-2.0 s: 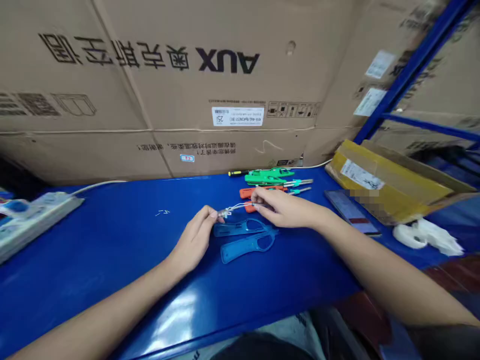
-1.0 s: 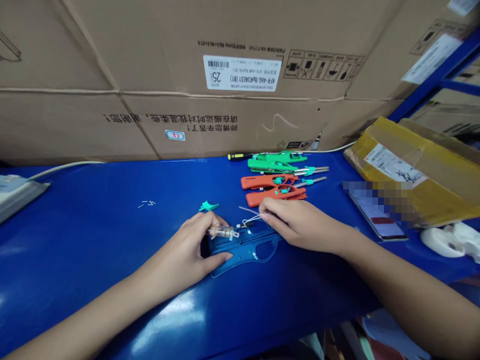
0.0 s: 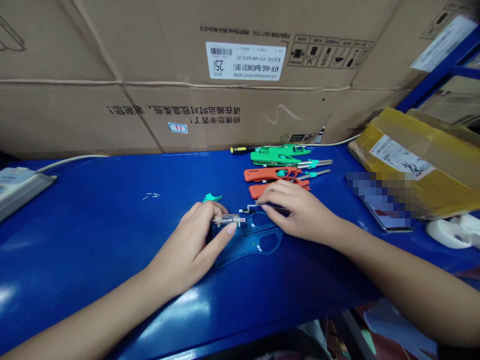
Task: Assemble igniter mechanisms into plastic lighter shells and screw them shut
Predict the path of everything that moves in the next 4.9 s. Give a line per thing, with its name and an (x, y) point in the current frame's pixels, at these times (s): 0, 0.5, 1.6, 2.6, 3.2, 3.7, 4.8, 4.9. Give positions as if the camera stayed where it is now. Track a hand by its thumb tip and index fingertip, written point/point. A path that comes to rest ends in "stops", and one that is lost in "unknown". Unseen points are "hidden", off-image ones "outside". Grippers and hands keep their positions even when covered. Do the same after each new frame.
clear fuel tank: (228, 219) (229, 215) (230, 214) (233, 218) (234, 216) (236, 218) stops
wired igniter with metal nozzle: (259, 208) (261, 209) (272, 217) (265, 205) (248, 200) stops
left hand: (233, 224)/(226, 226) (231, 219)/(229, 218) (233, 217)/(233, 214) (233, 219)/(230, 225) (234, 219)/(235, 218) (237, 221)/(236, 220) (218, 218)/(228, 208) (214, 233)/(227, 215)
right hand: (265, 207)/(258, 210) (260, 210)/(260, 212) (256, 220)/(250, 213) (281, 205)/(282, 206) (256, 226)/(251, 215) (255, 213)/(254, 219) (245, 223)/(240, 220) (244, 225)/(239, 223)

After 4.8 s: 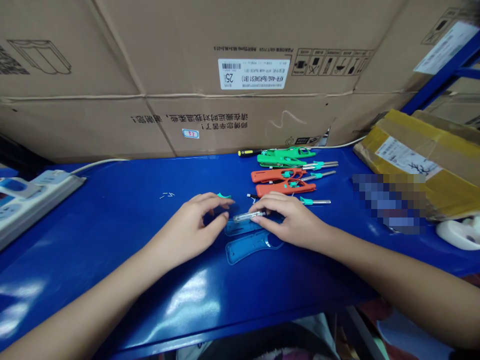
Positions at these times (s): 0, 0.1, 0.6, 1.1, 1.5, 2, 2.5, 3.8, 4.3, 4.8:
clear fuel tank: (248, 215) (247, 217) (241, 226) (248, 209) (247, 205) (234, 205) stops
wired igniter with metal nozzle: (256, 199) (256, 199) (256, 199) (256, 199) (256, 199) (256, 199) (259, 202) (281, 206) (275, 209) (281, 203)
small green trigger: (223, 196) (223, 196) (223, 196) (223, 196) (223, 196) (223, 196) (222, 198) (245, 224) (240, 223) (249, 223)
left hand: (230, 213)/(238, 206) (225, 227)/(236, 212) (236, 234)/(242, 219) (238, 231)/(241, 210) (239, 232)/(242, 211) (236, 227)/(237, 219) (222, 200)/(226, 194) (244, 229)/(249, 227) (241, 228)/(246, 221) (246, 228)/(253, 214)
right hand: (254, 219)/(249, 216) (252, 220)/(248, 219) (247, 228)/(241, 225) (253, 210)/(249, 208) (241, 206)/(240, 205) (264, 194)/(262, 195) (256, 200)/(257, 199) (277, 206)/(277, 206) (271, 209)/(271, 210) (273, 204)/(269, 198)

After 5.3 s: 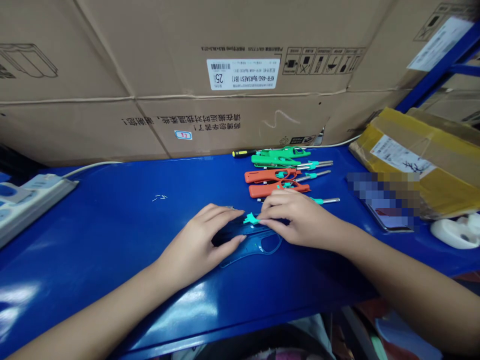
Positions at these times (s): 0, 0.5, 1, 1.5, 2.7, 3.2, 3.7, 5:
wired igniter with metal nozzle: (321, 201) (321, 201) (321, 201) (321, 201) (321, 201) (273, 206) (257, 212) (259, 211)
small green trigger: (251, 219) (254, 224) (253, 218) (253, 211) (248, 216) (242, 226) (244, 226) (220, 237)
blue lighter shell half: (251, 246) (251, 246) (243, 241) (243, 247) (207, 196) stops
left hand: (243, 238)/(247, 216) (241, 239)/(246, 223) (234, 238)/(240, 221) (238, 259)/(235, 241) (233, 215)/(233, 205) (239, 224)/(240, 220) (242, 223)/(243, 220) (241, 250)/(227, 241)
right hand: (261, 221)/(261, 226) (268, 226)/(265, 231) (265, 220)/(265, 224) (263, 214)/(263, 218) (261, 222)/(261, 226) (276, 210)/(279, 204) (262, 214)/(263, 217) (256, 205)/(258, 207)

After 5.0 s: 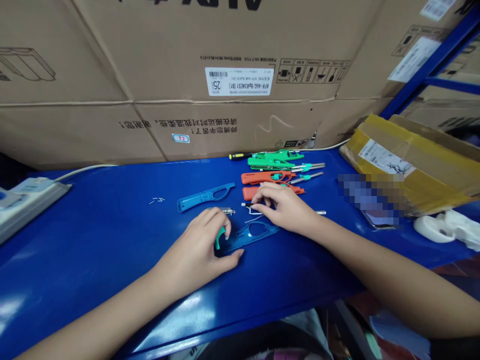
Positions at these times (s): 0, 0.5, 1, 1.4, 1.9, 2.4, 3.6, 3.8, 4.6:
wired igniter with metal nozzle: (257, 211) (258, 222) (260, 219) (261, 219) (262, 213) (262, 213) (255, 226) (254, 226) (252, 231)
small green trigger: (220, 237) (219, 236) (219, 235) (219, 235) (237, 228) (237, 231) (226, 215) (219, 208) (236, 218)
blue lighter shell half: (246, 236) (244, 235) (245, 233) (246, 233) (257, 230) (258, 228) (237, 235) stops
left hand: (240, 249)/(226, 241) (238, 244)/(226, 241) (238, 243)/(226, 240) (239, 242)/(227, 239) (255, 233)/(243, 232) (262, 236)/(245, 237) (229, 219)/(233, 221) (230, 207)/(233, 211) (239, 212)/(240, 210)
right hand: (254, 206)/(255, 207) (257, 221)/(251, 220) (259, 216)/(255, 217) (261, 217)/(257, 217) (257, 210)/(256, 208) (258, 212)/(256, 206) (252, 223)/(247, 223) (252, 223)/(247, 223) (250, 228)/(247, 229)

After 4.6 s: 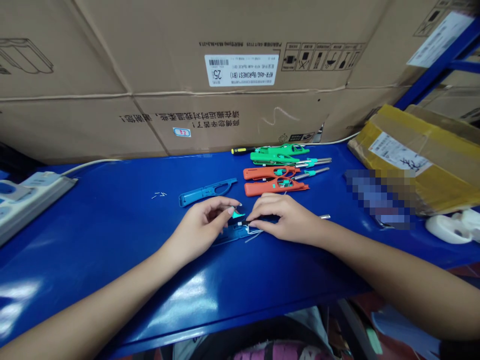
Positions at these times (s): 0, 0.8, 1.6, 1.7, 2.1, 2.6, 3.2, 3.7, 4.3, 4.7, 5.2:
small green trigger: (236, 214) (231, 221) (226, 225) (227, 225) (229, 223) (246, 214) (262, 204) (261, 205) (250, 213) (252, 218) (252, 219)
blue lighter shell half: (235, 233) (235, 233) (240, 229) (240, 229) (241, 229) (245, 228) (252, 226) (245, 224) (237, 222) stops
left hand: (239, 209)/(241, 206) (228, 208)/(237, 220) (244, 233)/(230, 230) (244, 232)/(230, 230) (244, 233)/(237, 226) (256, 220)/(260, 202) (257, 232)/(260, 208) (251, 233)/(253, 214) (246, 222)/(250, 215) (246, 224)/(250, 223) (247, 225)/(252, 224)
right hand: (251, 225)/(247, 226) (251, 221)/(247, 223) (252, 223)/(248, 224) (252, 222)/(250, 225) (253, 221)/(248, 223) (249, 214)/(252, 218) (262, 209)/(257, 203) (259, 205)/(257, 201) (254, 220)/(249, 210) (257, 225)/(247, 217) (257, 225)/(250, 217)

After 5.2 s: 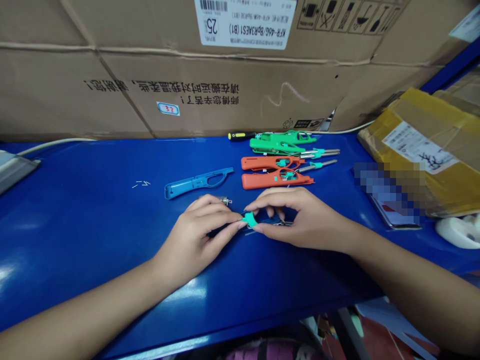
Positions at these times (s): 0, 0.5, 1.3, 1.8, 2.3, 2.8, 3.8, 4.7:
small green trigger: (250, 219) (259, 213) (261, 217) (255, 221) stops
blue lighter shell half: (231, 227) (239, 225) (244, 225) stops
left hand: (243, 226)/(250, 225) (244, 233)/(249, 212) (240, 234)/(250, 216) (241, 235)/(251, 218) stops
right hand: (256, 227)/(247, 216) (265, 219)/(258, 215) (268, 223)/(262, 220) (263, 224)/(253, 222) (264, 226)/(254, 223) (264, 227)/(255, 224) (265, 225)/(255, 224) (264, 214)/(258, 217)

